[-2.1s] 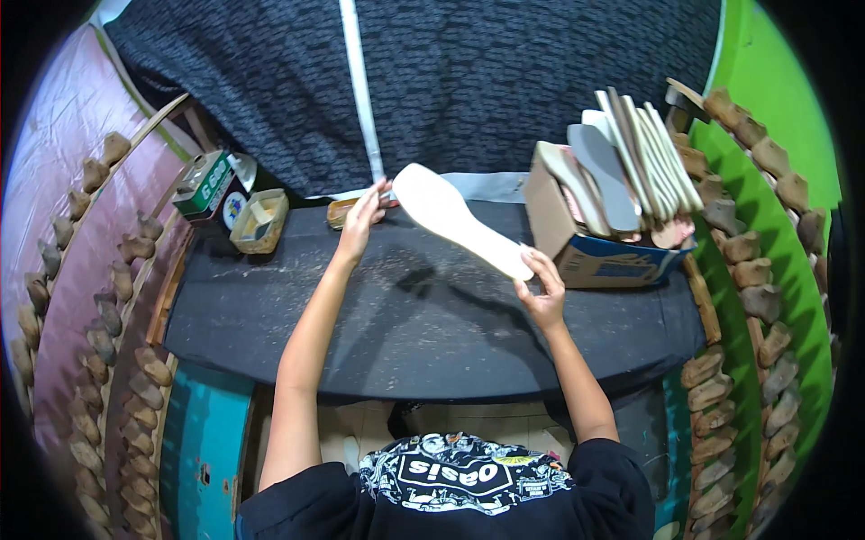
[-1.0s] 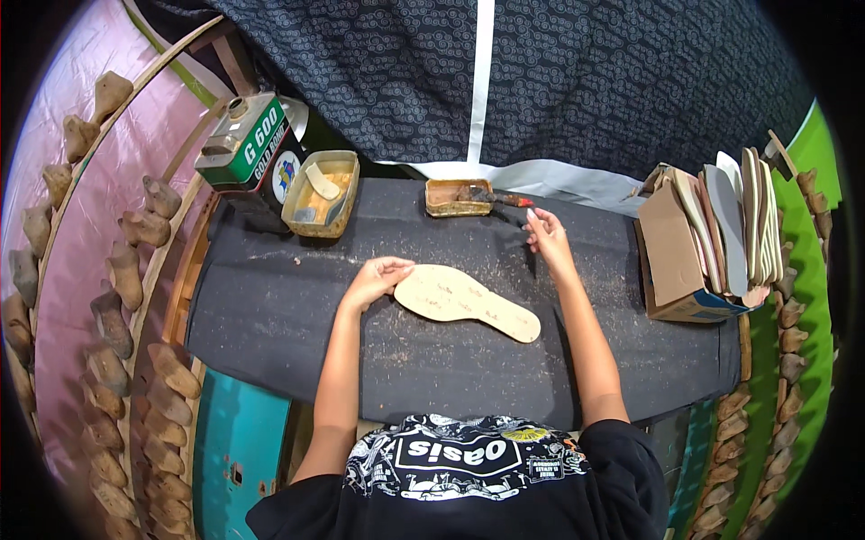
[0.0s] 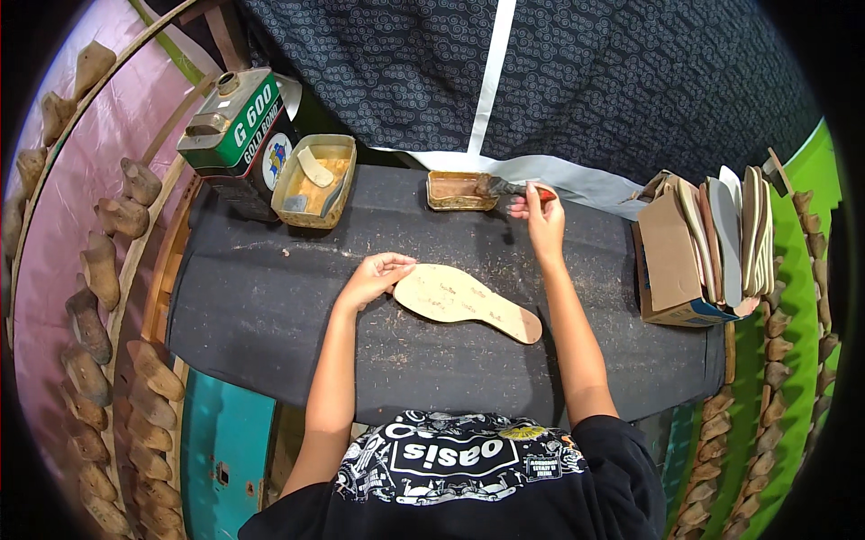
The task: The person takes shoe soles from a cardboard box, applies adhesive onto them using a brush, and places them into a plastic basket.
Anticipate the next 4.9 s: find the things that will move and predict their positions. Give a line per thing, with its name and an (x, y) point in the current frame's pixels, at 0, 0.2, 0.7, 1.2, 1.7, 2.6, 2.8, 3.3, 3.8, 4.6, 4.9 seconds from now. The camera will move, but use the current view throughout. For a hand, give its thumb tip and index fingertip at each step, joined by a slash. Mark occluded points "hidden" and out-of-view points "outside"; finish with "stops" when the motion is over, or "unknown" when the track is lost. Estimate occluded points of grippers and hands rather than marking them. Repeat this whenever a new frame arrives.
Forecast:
red-handled glue brush: (515, 189) (523, 193) (534, 211) (475, 313) (466, 332) (515, 341) (506, 332) (460, 313) (525, 315) (527, 306) (479, 295)
left hand: (411, 268)/(413, 265) (410, 268)/(413, 266) (408, 269)/(412, 267) (408, 279)/(417, 274) (413, 285)/(422, 283) (415, 290)/(421, 288) (415, 285)/(419, 286) stops
right hand: (531, 187)/(526, 186) (538, 191)/(532, 191) (559, 210)/(545, 208) (521, 304)/(505, 301) (497, 333)/(492, 325) (533, 335)/(537, 331) (533, 325)/(534, 323) (480, 303)/(480, 301) (539, 304)/(542, 302) (543, 293)/(544, 294) (503, 281)/(504, 281)

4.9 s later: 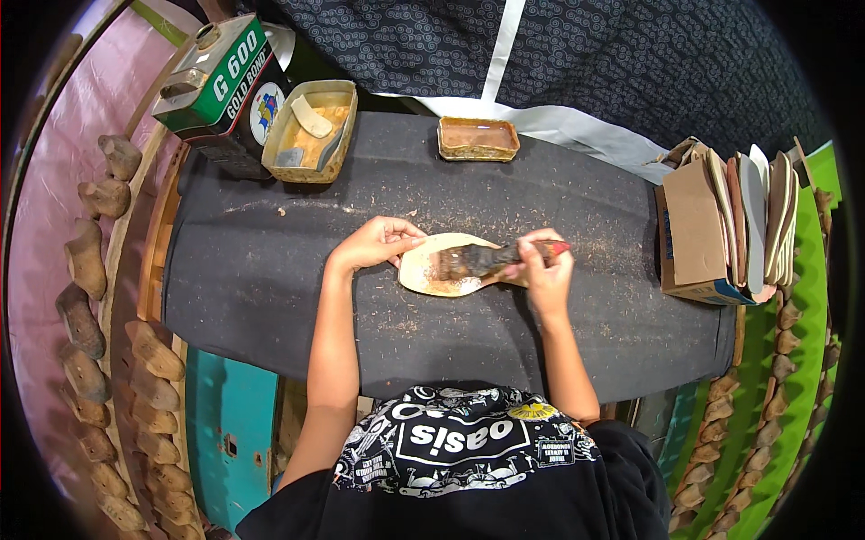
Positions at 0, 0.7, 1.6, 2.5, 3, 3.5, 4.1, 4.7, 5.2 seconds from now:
beige shoe sole: (474, 269) (477, 264) (477, 264) (478, 265) (478, 267) (479, 264) (479, 267) (473, 253) (469, 251)
red-handled glue brush: (497, 256) (555, 256) (551, 244) (561, 242) (486, 225) (553, 234) (546, 243) (532, 135) (529, 138)
left hand: (418, 243)/(424, 243) (418, 240)/(425, 242) (417, 240)/(425, 242) (417, 240)/(424, 243) (413, 242)/(424, 241) (415, 241)/(423, 241) (415, 243)/(423, 241) (407, 223)/(414, 219) (403, 219)/(412, 215)
right hand: (525, 243)/(526, 242) (570, 244)/(572, 247) (570, 230)/(569, 233) (578, 226)/(577, 230) (506, 208)/(505, 211) (569, 215)/(568, 219) (565, 226)/(563, 231) (549, 129)/(546, 134) (544, 129)/(542, 136)

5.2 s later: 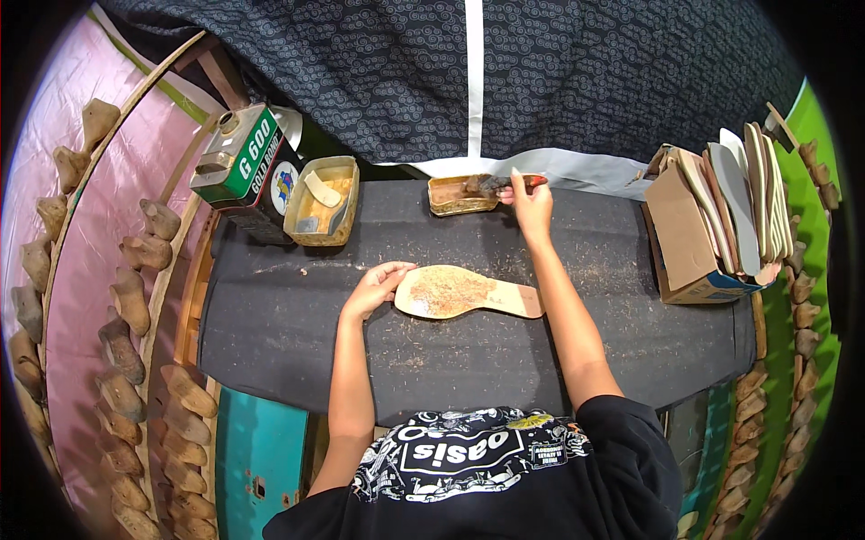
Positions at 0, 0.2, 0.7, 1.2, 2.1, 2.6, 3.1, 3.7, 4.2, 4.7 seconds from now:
beige shoe sole: (468, 293) (470, 292) (468, 292) (463, 299) (465, 316) (464, 317) hidden hidden hidden (464, 318)
red-handled glue brush: (506, 184) (526, 220) (543, 298) (521, 293) (535, 292) (519, 288) (570, 282) (542, 277) (564, 291) (569, 305)
left hand: (406, 271)/(414, 268) (405, 272)/(414, 269) (404, 271)/(411, 268) (399, 284)/(405, 280) (392, 315)/(398, 310) (394, 316)/(400, 310) unknown
right hand: (517, 173)/(517, 180) (546, 207)/(544, 212) (561, 287)/(560, 289) (543, 282)/(543, 284) (549, 277)/(549, 279) (535, 270)/(536, 273) (584, 264)/(585, 268) (556, 261)/(557, 265) (571, 282)/(578, 286) (575, 300)/(583, 307)

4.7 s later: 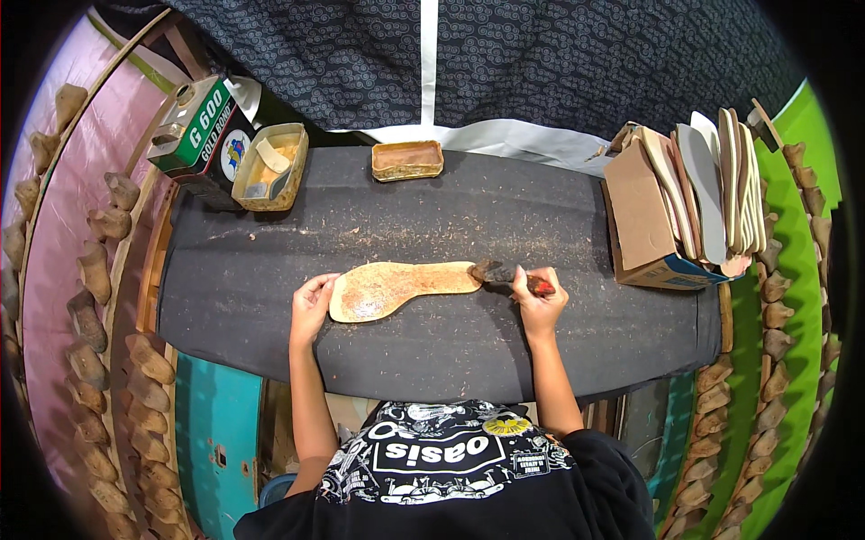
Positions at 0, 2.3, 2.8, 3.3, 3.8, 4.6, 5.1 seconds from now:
beige shoe sole: (404, 285) (400, 279) (388, 274) (343, 308) (264, 421) (292, 529) (320, 509)
red-handled glue brush: (511, 277) (444, 158) (435, 156) stops
left hand: (332, 282)/(339, 276) (331, 277)/(336, 269) (319, 261)/(321, 248) (279, 277)/(277, 261) (205, 417)/(199, 405) outside/(266, 536) (292, 515)/(294, 511)
right hand: (516, 272)/(525, 280) (470, 146)/(466, 153) (449, 171)/(458, 187) (302, 261)/(302, 258) (214, 406)/(217, 400) (259, 518)/(261, 516) (294, 494)/(293, 492)

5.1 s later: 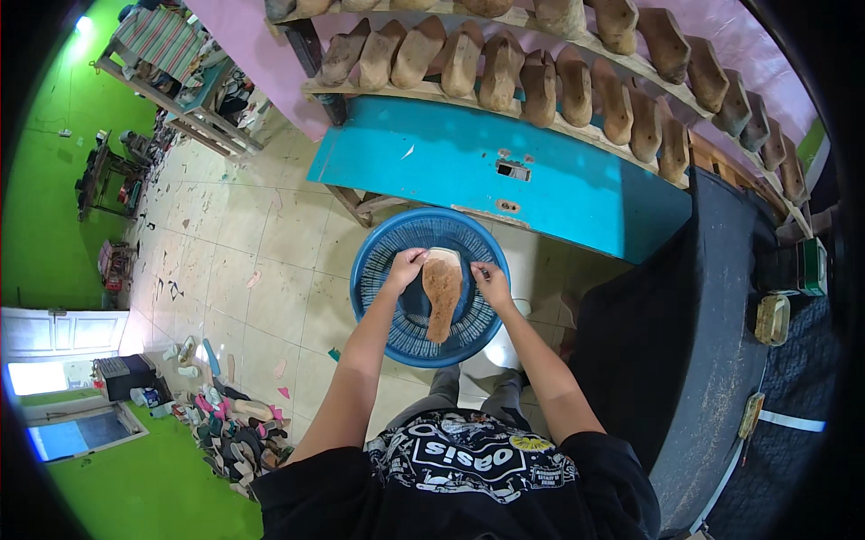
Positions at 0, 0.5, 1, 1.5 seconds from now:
left hand: (428, 253)/(430, 253) (431, 261)/(431, 260) (432, 259)/(422, 263) (445, 292)/(434, 277)
right hand: (473, 268)/(472, 265) (486, 296)/(502, 266) (487, 303)/(498, 269) (492, 309)/(505, 279)

